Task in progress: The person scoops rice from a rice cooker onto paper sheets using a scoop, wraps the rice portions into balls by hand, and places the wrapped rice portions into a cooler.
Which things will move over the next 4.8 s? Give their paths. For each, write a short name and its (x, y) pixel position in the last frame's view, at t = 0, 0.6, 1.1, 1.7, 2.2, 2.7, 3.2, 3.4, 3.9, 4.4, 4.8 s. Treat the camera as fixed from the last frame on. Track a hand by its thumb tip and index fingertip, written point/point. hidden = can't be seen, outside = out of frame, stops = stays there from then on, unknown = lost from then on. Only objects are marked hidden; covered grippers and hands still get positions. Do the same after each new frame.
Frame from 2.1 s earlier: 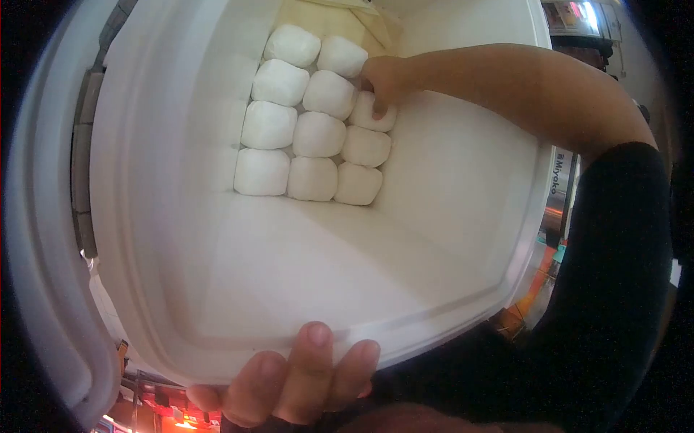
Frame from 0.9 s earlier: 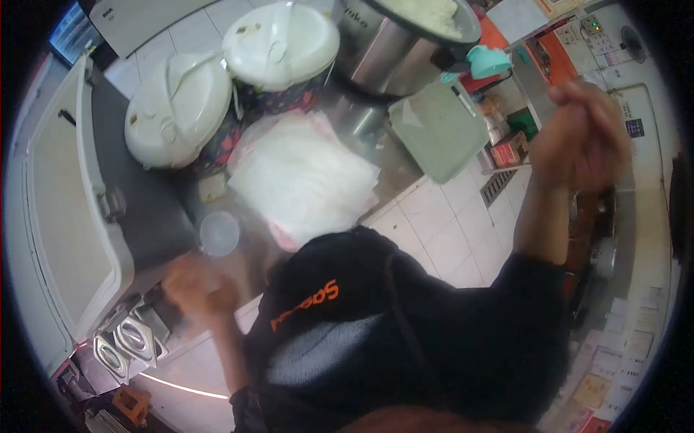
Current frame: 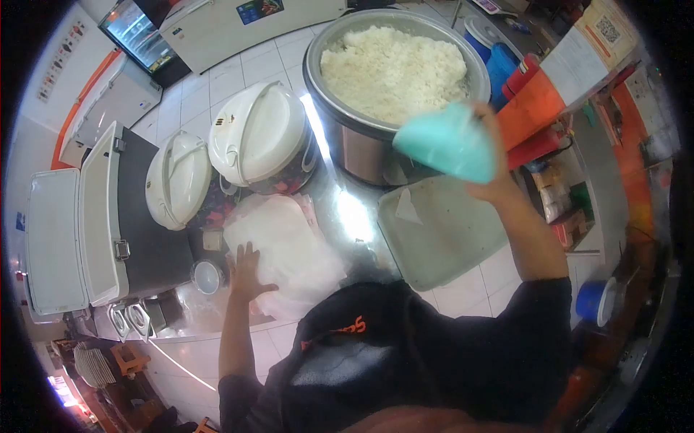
teal rice scoop: (448, 144) (364, 27) (373, 93) (400, 98) (412, 66) (287, 250) (271, 259) (276, 263) (276, 240) (475, 114) (449, 142)
rice ball with paper wrap: hidden hidden hidden (396, 101) (408, 64) (282, 251) (279, 254) stops
left hand: (276, 288)/(255, 250) (285, 296)/(266, 262) (285, 297)/(265, 261) (286, 297)/(266, 261) (285, 298)/(265, 261) (275, 292)/(253, 259) (273, 291)/(243, 257) (271, 293)/(240, 258) (270, 294)/(243, 264) (283, 308)/(281, 297) (280, 300)/(279, 297)
right hand: (450, 155)/(456, 110) (391, 15)/(374, 1) (397, 77)/(390, 71) (429, 100)/(415, 96) (426, 88)/(430, 92) (295, 263)/(286, 247) (268, 274)/(260, 251) (276, 278)/(263, 255) (267, 253)/(288, 231) (479, 135)/(497, 131) (334, 261)/(335, 252)

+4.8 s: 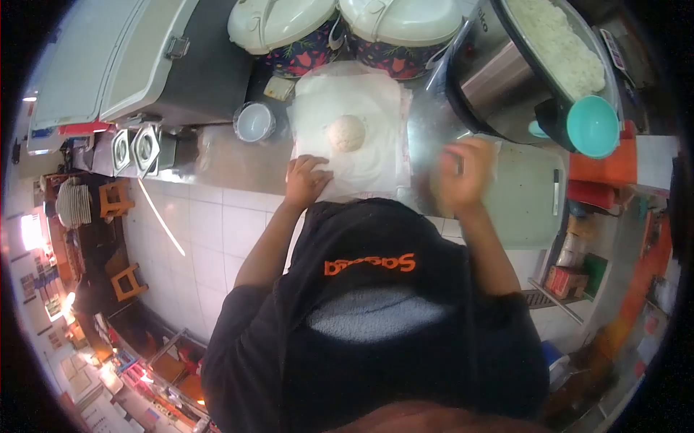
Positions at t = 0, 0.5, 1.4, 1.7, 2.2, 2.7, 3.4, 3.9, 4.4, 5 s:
rice ball with paper wrap: (346, 133) (346, 133) (349, 143) (336, 137) (344, 150) (345, 145) (348, 147) (322, 148) (130, 157) (141, 38)
white paper sheet: (347, 135) (347, 138) (350, 140) (341, 135) (347, 148) (342, 146) (347, 148) (323, 152) hidden hidden
left hand: (330, 178)/(330, 174) (319, 176)/(321, 166) (337, 164)/(344, 152) (345, 174)/(353, 148) (325, 158)/(329, 152) (326, 161)/(322, 155) (327, 167)/(331, 157) (302, 161)/(307, 131) (105, 161)/(103, 155) (104, 113)/(106, 101)
right hand: (443, 158)/(450, 149) (391, 164)/(387, 159) (365, 112)/(362, 103) (347, 116)/(349, 113) (364, 156)/(363, 153) (370, 139)/(370, 133) (370, 141)/(367, 137) (338, 135)/(335, 129) (147, 169)/(152, 147) (144, 41)/(147, 27)

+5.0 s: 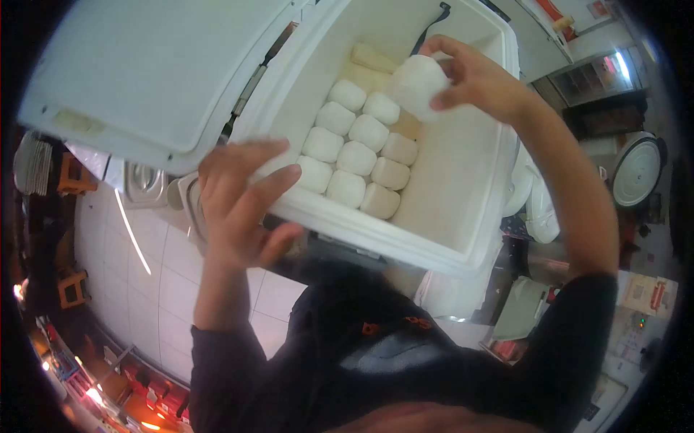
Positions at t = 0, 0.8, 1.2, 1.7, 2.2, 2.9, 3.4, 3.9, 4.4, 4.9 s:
teal rice scoop: (586, 304) (586, 304) (586, 304) (586, 304) (586, 304) (606, 298) (605, 231) (581, 263) (585, 272) (593, 258)
rice ball with paper wrap: (420, 87) (407, 126) (408, 124) (408, 124) hidden hidden hidden hidden hidden hidden
rice ball with paper wrap: hidden hidden hidden hidden hidden hidden hidden hidden (583, 271) (591, 257)
left hand: (314, 229)/(294, 174) (285, 222)/(283, 192) (274, 242)/(278, 192) (276, 215)/(276, 180) (303, 212)/(254, 170) (444, 300)/(453, 266) (449, 302)/(459, 267) unknown
right hand: (433, 108)/(419, 62) (416, 133)/(408, 123) (371, 104)/(372, 99) (352, 34)/(355, 15) (542, 315)/(549, 312) (601, 300)/(611, 299) (609, 237)/(613, 230) (588, 268)/(588, 261) (592, 278)/(590, 271) (595, 270)/(592, 267)

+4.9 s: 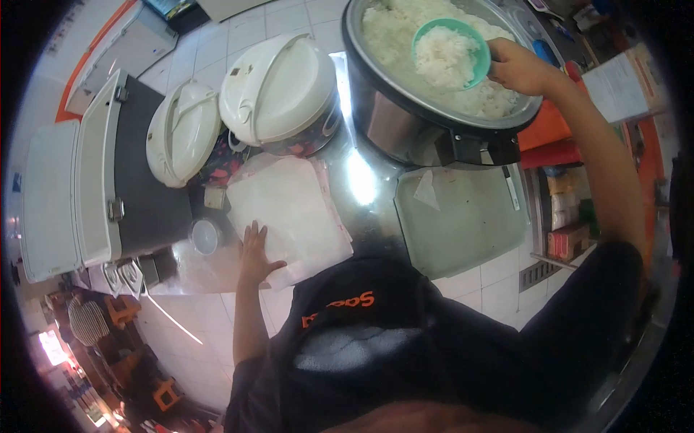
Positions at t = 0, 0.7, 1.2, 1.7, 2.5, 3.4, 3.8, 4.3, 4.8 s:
teal rice scoop: (451, 54) (277, 229) (276, 235) (272, 233) (572, 158) (495, 147) stops
rice ball with paper wrap: (446, 57) hidden hidden hidden (272, 240) stops
left hand: (282, 265)/(264, 227) (279, 263)/(249, 225) (277, 264)/(246, 226) (279, 265)/(247, 225) (277, 279)/(277, 264) (263, 264)/(262, 263) (267, 269)/(268, 269) (263, 265)/(260, 259) (263, 279)/(264, 275)
right hand: (481, 68)/(476, 69) (308, 228)/(284, 213) (285, 248)/(270, 226) (276, 247)/(270, 219) (582, 179)/(594, 182) (315, 260)/(314, 254) (320, 268)/(325, 259) (318, 251)/(317, 245) (329, 241)/(330, 240)

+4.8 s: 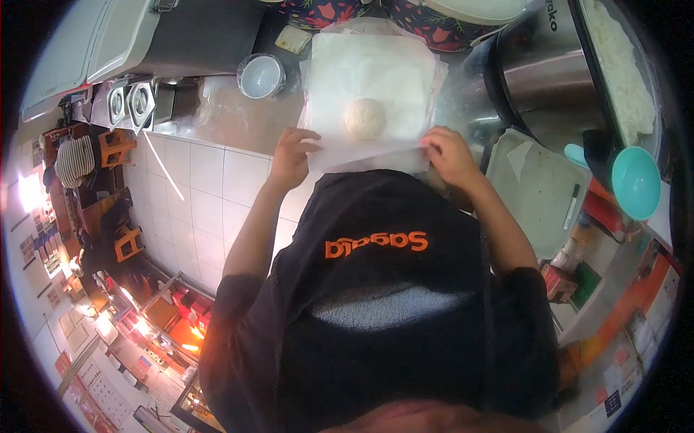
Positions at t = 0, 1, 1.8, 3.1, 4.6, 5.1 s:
rice ball with paper wrap: (364, 118) (351, 120) (363, 119) (339, 118) (164, 53) (171, 53)
white paper sheet: (367, 108) (354, 111) (364, 111) (343, 117) hidden hidden
left hand: (315, 153)/(321, 148) (354, 148)/(363, 129) (346, 133)/(339, 128) (313, 147)/(331, 99) (108, 69)/(93, 63) (105, 83)/(92, 70)
right hand: (423, 147)/(422, 146) (377, 123)/(381, 123) (390, 117)/(392, 111) (358, 110)/(357, 93) (157, 58)/(170, 42) (134, 40)/(141, 33)

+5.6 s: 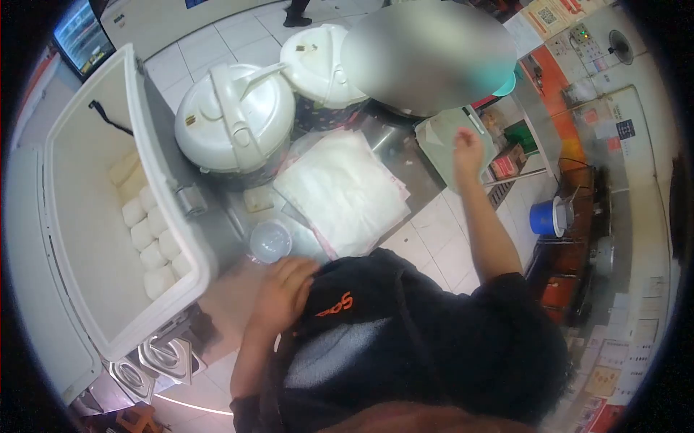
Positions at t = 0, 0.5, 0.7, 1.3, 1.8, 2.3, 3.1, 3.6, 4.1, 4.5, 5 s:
teal rice scoop: (497, 80) (491, 74) (502, 48) (427, 4) (443, 51) (459, 56) (468, 57) (468, 40) (424, 124) (346, 193) (341, 197)
scoopful of white rice: hidden hidden hidden hidden hidden (448, 60) (460, 64) (458, 41) (418, 123) hidden hidden
left hand: (310, 286)/(314, 266) (356, 235)/(332, 200) (358, 234)/(334, 200) (357, 235)/(332, 200) (360, 231)/(334, 198) (358, 232)/(335, 198) (356, 234)/(333, 200) (355, 235)/(331, 200) (350, 236)/(327, 197) unknown
right hand: (455, 134)/(457, 129) (485, 85)/(496, 67) (499, 62)/(504, 45) (432, 3)/outside (451, 49)/(444, 46) (465, 58)/(458, 57) (477, 52)/(464, 46) (475, 55)/(473, 57) (434, 142)/(428, 142) (357, 200)/(339, 186) (347, 209)/(336, 184)

